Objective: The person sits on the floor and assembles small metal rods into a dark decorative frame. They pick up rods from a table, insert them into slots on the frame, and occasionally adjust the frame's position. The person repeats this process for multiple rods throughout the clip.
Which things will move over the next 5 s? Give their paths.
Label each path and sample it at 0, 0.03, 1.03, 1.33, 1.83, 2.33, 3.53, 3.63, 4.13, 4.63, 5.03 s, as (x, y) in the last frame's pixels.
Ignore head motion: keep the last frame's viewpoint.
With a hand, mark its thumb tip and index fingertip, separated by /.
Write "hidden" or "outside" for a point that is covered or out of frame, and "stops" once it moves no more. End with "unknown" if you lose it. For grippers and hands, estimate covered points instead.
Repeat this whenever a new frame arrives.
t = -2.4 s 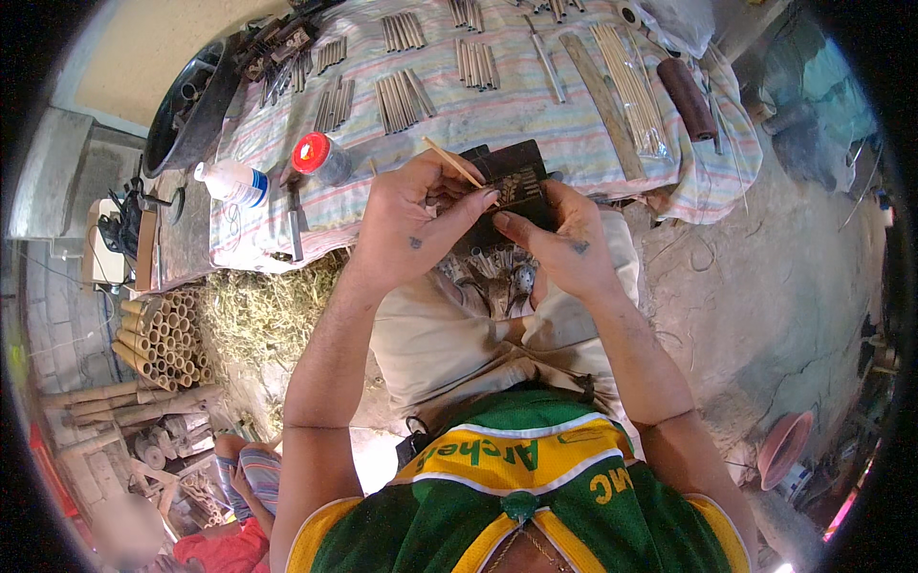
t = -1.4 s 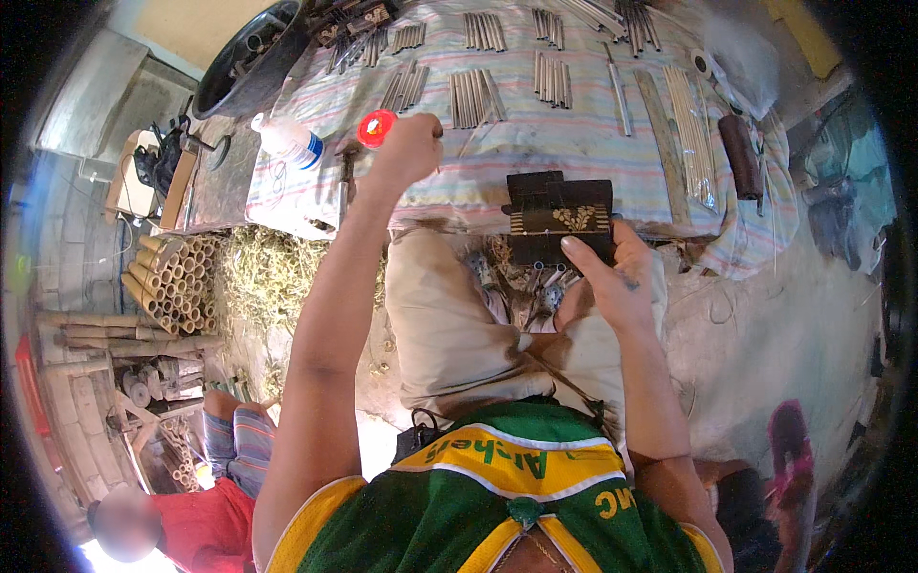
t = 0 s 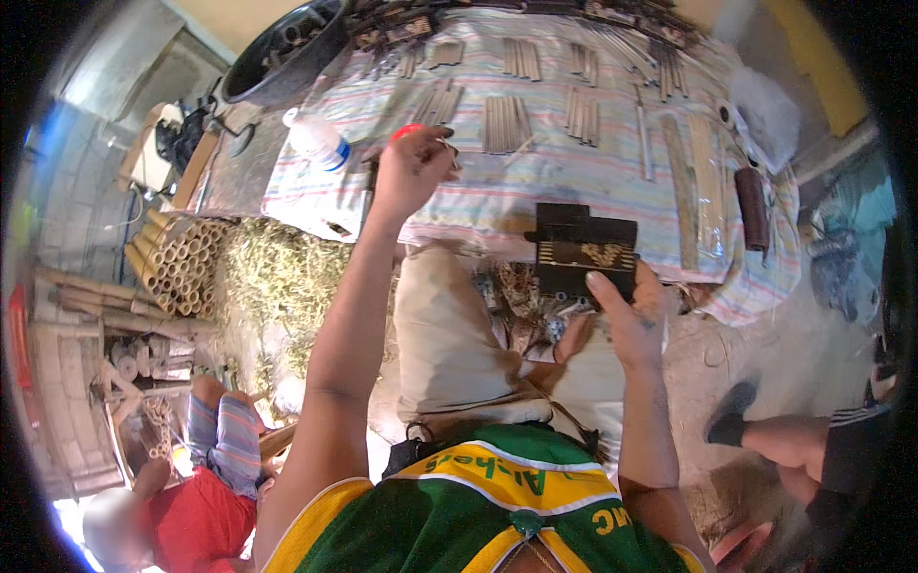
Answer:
dark decorative wind chime frame: (585, 255) (586, 254) (584, 251) (582, 250) (582, 237) (590, 239) (591, 236) (589, 236) (580, 238) (586, 236) (590, 229)
short wooden peg: (455, 162) (436, 146) (391, 135) (393, 133) (561, 233) (579, 239) hidden hidden hidden hidden hidden
small hammer: (369, 189) (369, 189) (369, 189) (369, 189) (369, 189) (369, 189) (369, 189) (369, 189) (369, 189) (351, 184) (534, 277)
left hand: (449, 152)/(447, 136) (436, 146)/(434, 129) (396, 129)/(385, 128) (397, 129)/(387, 126) (545, 234)/(532, 210) (566, 241)/(555, 223) (570, 276)/(570, 264) (570, 282)/(575, 270) (466, 178)/(454, 162) (357, 204)/(352, 192) (515, 318)/(507, 288)

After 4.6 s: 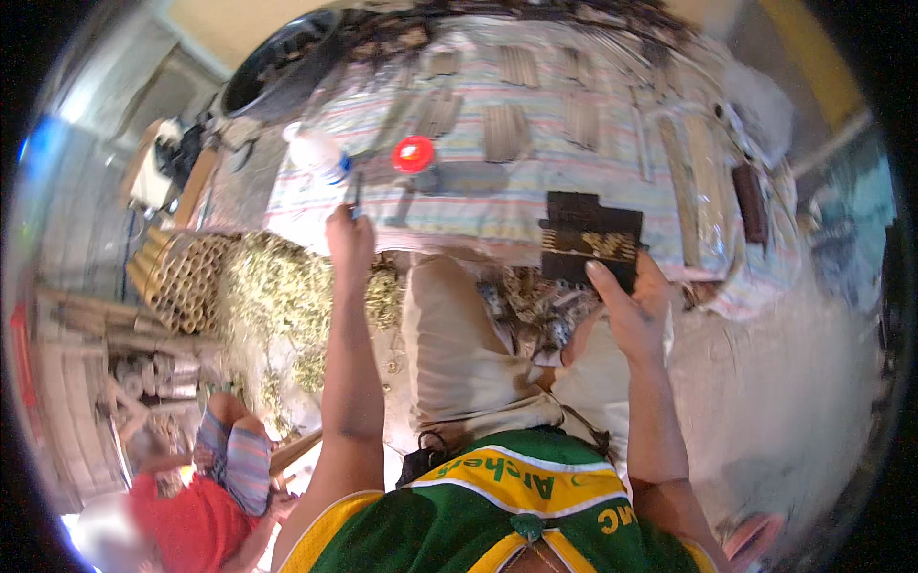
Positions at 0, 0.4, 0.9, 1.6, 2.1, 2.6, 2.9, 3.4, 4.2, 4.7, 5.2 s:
dark decorative wind chime frame: (591, 241) (596, 233) (608, 236) (602, 239) (596, 237) (591, 242) (590, 252) (598, 236) (580, 181) (573, 199) (572, 198)
small hammer: (354, 198) (544, 284) (565, 281) (370, 203) stops
left hand: (361, 216)/(355, 205) (525, 325)/(516, 295) (538, 323)/(533, 287) (375, 218)/(366, 215) (564, 250)/(556, 236) (537, 205)/(536, 194) (542, 201)/(549, 191) (527, 265)/(526, 254) (498, 206)/(508, 213) (544, 201)/(547, 177) (535, 205)/(535, 208)
right hand: (595, 266)/(602, 246) (597, 263)/(605, 246) (602, 265)/(608, 251) (605, 264)/(611, 244) (595, 269)/(598, 250) (591, 281)/(596, 260) (594, 294)/(601, 272) (596, 283)/(603, 259) (614, 208)/(603, 197) (592, 245)/(593, 236) (646, 205)/(644, 198)

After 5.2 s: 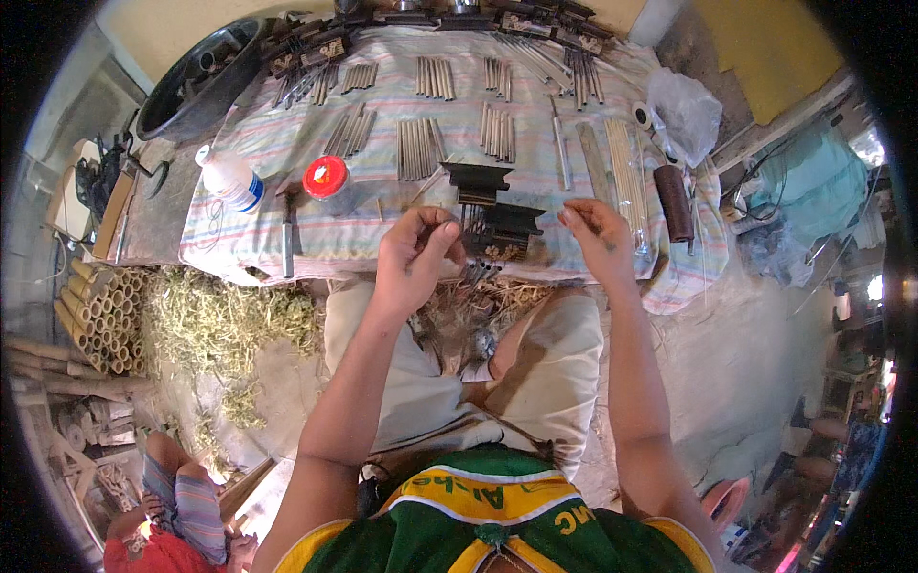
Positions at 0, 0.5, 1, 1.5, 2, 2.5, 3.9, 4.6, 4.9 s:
silver metal chime tube: hidden (513, 145) (515, 144) (519, 141) (593, 180) (564, 258) (542, 296) stops
left hand: (452, 224)/(452, 227) (462, 272)/(462, 270) (466, 276)/(466, 275) (473, 279)/(471, 276) (482, 270)/(482, 269) (502, 264)/(497, 264) (531, 289)/(524, 287) stops
right hand: (567, 215)/(564, 208) (503, 140)/(518, 134) (508, 138)/(521, 141) (510, 138)/(528, 142) (590, 169)/(578, 158) (570, 271)/(558, 274) (546, 307)/(535, 301) stops

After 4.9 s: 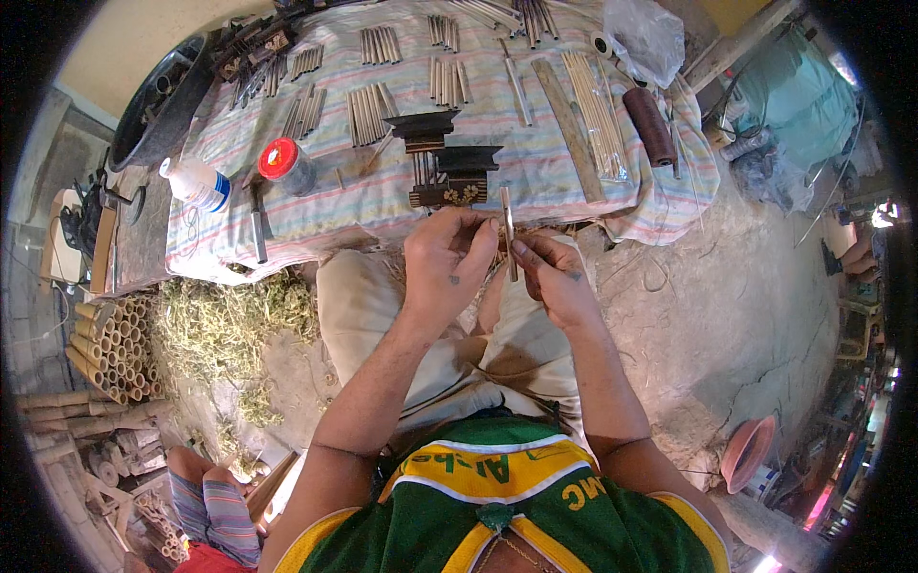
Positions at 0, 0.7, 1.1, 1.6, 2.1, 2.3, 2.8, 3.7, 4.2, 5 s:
dark decorative wind chime frame: (442, 162) (442, 162) (442, 162) (442, 162) (445, 164) (445, 155) (481, 27) hidden hidden hidden
silver metal chime tube: (509, 233) (508, 234) (492, 219) (470, 233) hidden hidden hidden hidden hidden hidden
left hand: (489, 223)/(484, 224) (496, 227)/(486, 227) (505, 230)/(493, 197) (433, 231)/(437, 226) (422, 274)/(414, 272) (420, 263)/(414, 254) (318, 162)/(322, 154) unknown
right hand: (517, 244)/(507, 242) (516, 248)/(505, 247) (512, 256)/(503, 247) (490, 264)/(498, 249) (473, 211)/(481, 189) (469, 197)/(473, 186) (524, 81)/(520, 73) outside outside unknown

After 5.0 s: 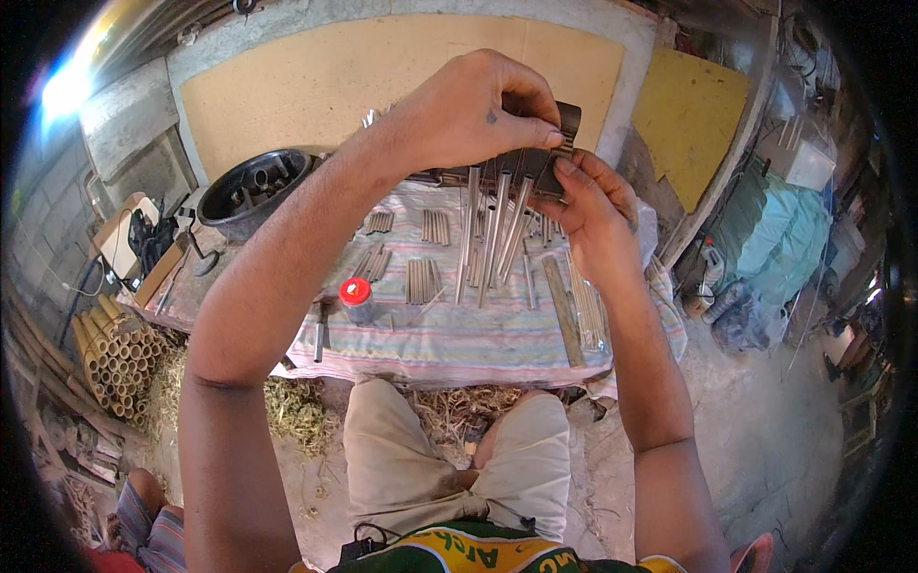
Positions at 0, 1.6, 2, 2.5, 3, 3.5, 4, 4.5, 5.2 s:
dark decorative wind chime frame: (528, 155) (497, 366) (494, 389) (490, 403) (478, 420) stops
left hand: (549, 138)/(542, 126) (478, 329)/(479, 317) (483, 329)/(483, 317) (431, 330)/(429, 322) (384, 397)/(386, 385) (380, 397)/(380, 371) (378, 386)/(369, 379) (380, 384)/(366, 382) (375, 387)/(359, 390)
right hand: (568, 163)/(545, 151) (491, 385)/(482, 378) (482, 406)/(466, 403) (482, 430)/(471, 425) (477, 440)/(475, 429) (479, 444)/(475, 430) (475, 444)/(472, 432) (474, 441)/(468, 446) (472, 442)/(468, 431)

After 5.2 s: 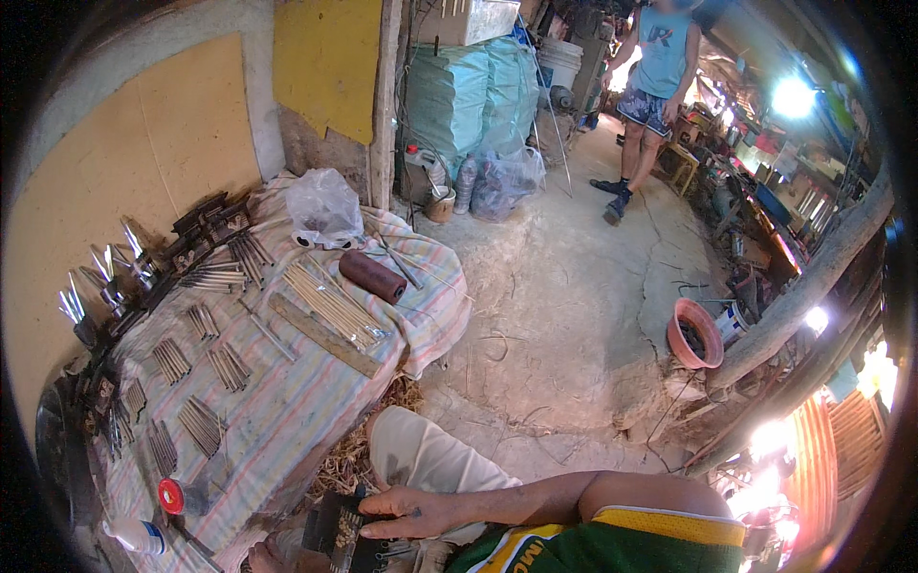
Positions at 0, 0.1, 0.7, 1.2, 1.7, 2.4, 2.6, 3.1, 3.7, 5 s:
dark decorative wind chime frame: (341, 530) (341, 530) (346, 529) (347, 533) (345, 533) (346, 529) (345, 528) (351, 529) (365, 501) (351, 493)
thin wooden stick: hidden hidden hidden hidden hidden hidden hidden hidden (221, 441) (311, 479)
left hand: (272, 539)/(269, 550) (273, 538)/(268, 547) (275, 539)/(265, 542) (277, 539)/(267, 542) (277, 547)/(269, 542) (278, 549)/(268, 544) (281, 546)/(271, 544) (294, 555)/(273, 540) (212, 459)/(210, 450) (336, 487)/(319, 476)
right hand: (368, 531)/(358, 513) (368, 532)/(356, 513) (371, 532)/(360, 510) (371, 535)/(360, 516) (372, 531)/(367, 523) (373, 523)/(371, 521) (370, 522)/(370, 518) (382, 524)/(380, 522) (395, 493)/(394, 494) (370, 490)/(366, 491)

